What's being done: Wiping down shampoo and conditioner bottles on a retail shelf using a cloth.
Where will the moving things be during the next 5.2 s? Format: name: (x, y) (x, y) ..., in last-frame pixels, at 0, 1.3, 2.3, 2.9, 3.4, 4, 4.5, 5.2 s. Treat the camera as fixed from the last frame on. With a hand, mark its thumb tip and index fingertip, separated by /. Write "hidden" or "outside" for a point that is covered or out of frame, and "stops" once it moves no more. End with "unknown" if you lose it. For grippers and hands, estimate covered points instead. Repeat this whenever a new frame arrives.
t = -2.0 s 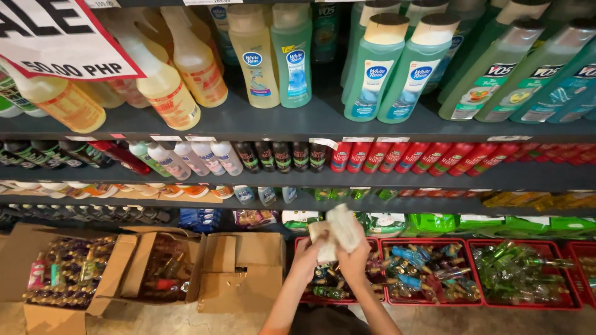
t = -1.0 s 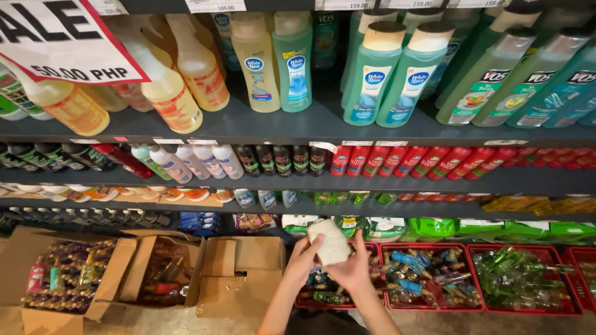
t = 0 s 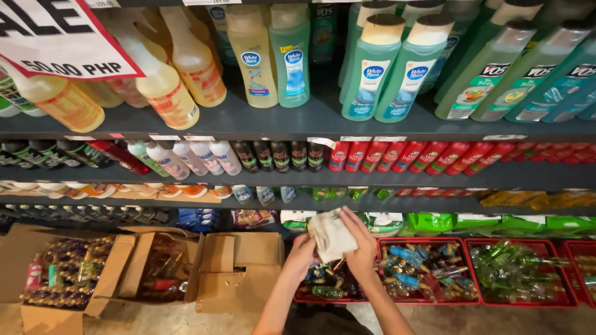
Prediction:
off-white cleaning cloth: (332, 234) (343, 230) (328, 231) (322, 232) (315, 226) (322, 231) (320, 236) (343, 231)
left hand: (319, 234)/(326, 234) (320, 234)/(323, 237) (314, 230)/(322, 230) (305, 217)/(319, 220) (307, 225)/(306, 220) (319, 238)/(320, 228) (319, 242)/(312, 229) (330, 234)/(332, 214)
right hand: (346, 235)/(342, 212) (338, 226)/(345, 217) (337, 234)/(330, 220) (340, 247)/(322, 230) (332, 241)/(349, 214) (338, 240)/(345, 237) (345, 268)/(346, 252) (342, 232)/(337, 220)

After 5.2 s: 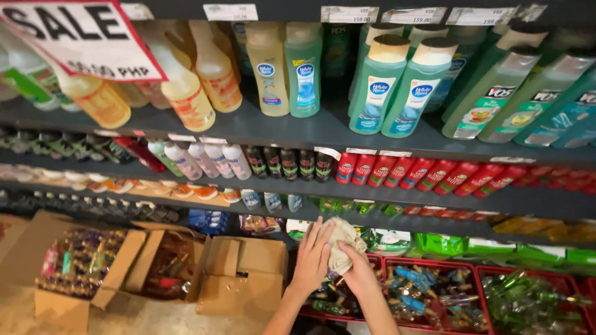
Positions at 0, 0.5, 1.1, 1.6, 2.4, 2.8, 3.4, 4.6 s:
off-white cleaning cloth: (343, 244) (330, 227) (320, 227) (325, 223) (279, 261) (280, 271) (288, 269) (293, 216)
black bottle with green cap: (290, 164) (286, 164) (290, 166) (287, 218) (284, 219) (282, 229) (297, 233) (289, 249)
left hand: (329, 246)/(333, 226) (292, 164)/(283, 152) (300, 172)/(286, 157) (275, 197)/(282, 197) (273, 215)/(293, 218) (273, 217)/(289, 218) (283, 225)/(292, 230) (287, 227)/(297, 232)
right hand: (343, 245)/(339, 233) (335, 228)/(331, 221) (324, 227)/(320, 222) (325, 226)/(328, 216) (275, 274)/(287, 238) (284, 271)/(289, 245) (277, 286)/(281, 258) (282, 224)/(299, 198)

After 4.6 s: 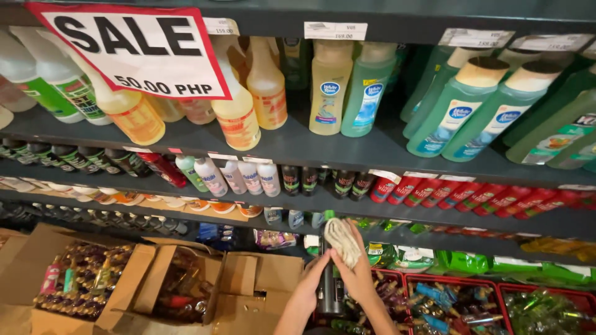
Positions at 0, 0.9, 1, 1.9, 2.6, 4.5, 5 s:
off-white cleaning cloth: (343, 242) (327, 270) (317, 282) (353, 214) (343, 225) hidden hidden
black bottle with green cap: (332, 274) (306, 260) (303, 259) (329, 257) (332, 203) hidden (328, 188)
left hand: (326, 250)/(335, 254) (287, 233)/(294, 235) (285, 239)/(297, 237) (340, 270)/(334, 246) (338, 214)/(327, 195) unknown
right hand: (332, 251)/(347, 222) (319, 276)/(332, 243) (313, 284)/(320, 264) (352, 208)/(347, 208) (345, 217)/(337, 217) unknown

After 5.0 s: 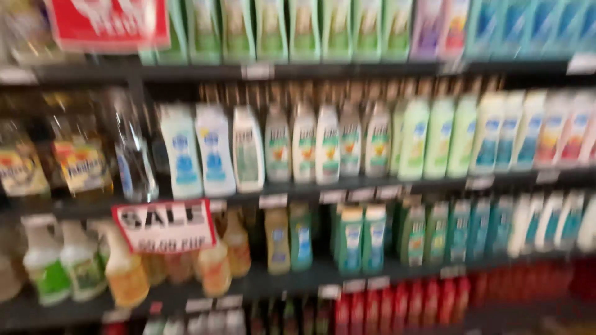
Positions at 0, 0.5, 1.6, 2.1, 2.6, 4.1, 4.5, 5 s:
off-white cleaning cloth: hidden outside (324, 307) (310, 305) (283, 287) outside outside outside
black bottle with green cap: (274, 319) (274, 319) (274, 319) (274, 319) (270, 309) outside outside outside

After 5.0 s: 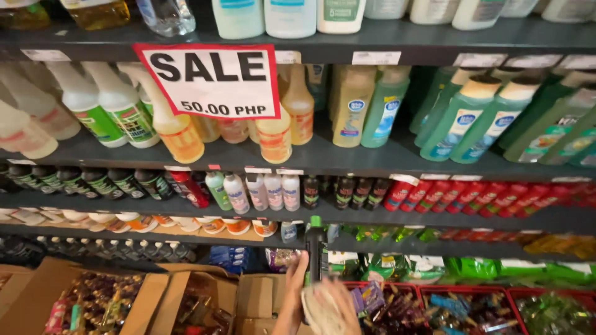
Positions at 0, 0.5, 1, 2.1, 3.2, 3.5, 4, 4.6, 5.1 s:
off-white cleaning cloth: (326, 309) (334, 294) (356, 245) (329, 285) (320, 310) (341, 230) (341, 241) (333, 302) (362, 232)
black bottle with green cap: (316, 258) (321, 266) (335, 281) (313, 257) (315, 254) (329, 269) (330, 266) (322, 266) (352, 277)
left hand: (302, 256)/(309, 255) (311, 261)/(322, 263) (323, 264)/(335, 269) (300, 252)/(317, 255) (305, 247)/(319, 256) (316, 252)/(330, 257) (316, 245)/(332, 253) (303, 251)/(323, 253) (357, 283)/(345, 256)
right hand: (322, 309)/(324, 285) (332, 272)/(348, 244) (343, 260)/(355, 237) (327, 292)/(334, 266) (330, 295)/(324, 275) (330, 247)/(343, 221) (334, 253)/(339, 232) (330, 306)/(345, 274) (359, 235)/(361, 221)

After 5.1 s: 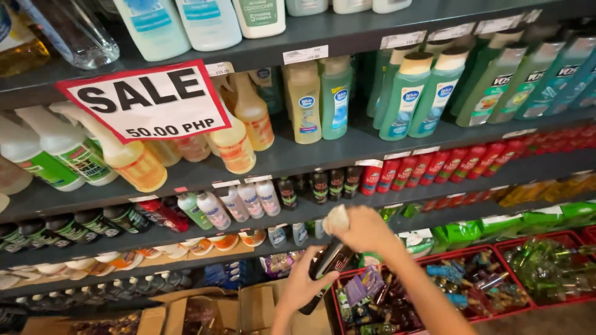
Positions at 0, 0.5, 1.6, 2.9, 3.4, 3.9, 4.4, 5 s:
off-white cleaning cloth: (337, 221) (341, 239) (324, 211) (320, 207) (314, 207) (313, 204) (316, 206) (296, 195)
black bottle with green cap: (327, 267) (306, 225) (309, 184) (301, 178) (301, 178) (301, 178) hidden hidden
black bottle with green cap: (288, 193) (288, 193) (288, 193) (288, 193) (284, 190) (291, 190) (294, 196) (305, 229)
left hand: (339, 272)/(325, 248) (306, 229)/(299, 220) (316, 200)/(301, 191) (303, 203)/(296, 197) (289, 196)/(283, 188) (298, 194)/(281, 182) (302, 203)/(285, 190) (316, 238)/(303, 223)
right hand: (334, 226)/(335, 212) (337, 233)/(336, 230) (323, 200)/(319, 197) (315, 203)/(313, 201) (310, 204)/(306, 205) (309, 203)/(308, 197) (315, 203)/(315, 196) (299, 195)/(303, 194)

